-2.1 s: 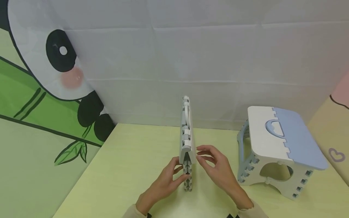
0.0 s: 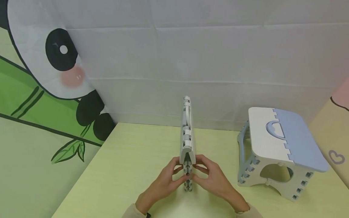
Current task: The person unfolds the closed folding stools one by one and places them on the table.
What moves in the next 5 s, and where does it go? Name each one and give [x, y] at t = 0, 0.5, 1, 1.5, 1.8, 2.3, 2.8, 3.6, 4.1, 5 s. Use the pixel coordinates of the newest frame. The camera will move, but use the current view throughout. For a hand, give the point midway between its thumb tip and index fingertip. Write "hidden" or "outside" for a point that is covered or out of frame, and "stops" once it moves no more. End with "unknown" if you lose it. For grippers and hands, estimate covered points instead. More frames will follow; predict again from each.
left hand: [184, 167] [183, 167] [182, 168] [182, 167] [181, 168] [178, 167] [177, 167] [174, 167] [173, 166] [171, 166]
right hand: [184, 166] [183, 165] [183, 166] [187, 166] [189, 166] [191, 166] [194, 166] [197, 164] [199, 164] [200, 164]

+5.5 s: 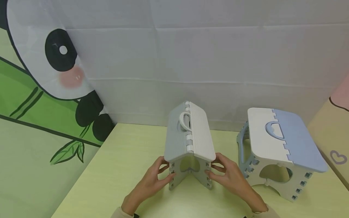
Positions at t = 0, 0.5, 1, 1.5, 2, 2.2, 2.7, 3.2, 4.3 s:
left hand: [169, 166] [168, 166] [167, 166] [167, 167] [164, 165] [162, 164] [155, 157] [153, 153] [172, 153]
right hand: [201, 164] [201, 164] [202, 164] [203, 165] [205, 164] [208, 162] [214, 154] [217, 148] [205, 152]

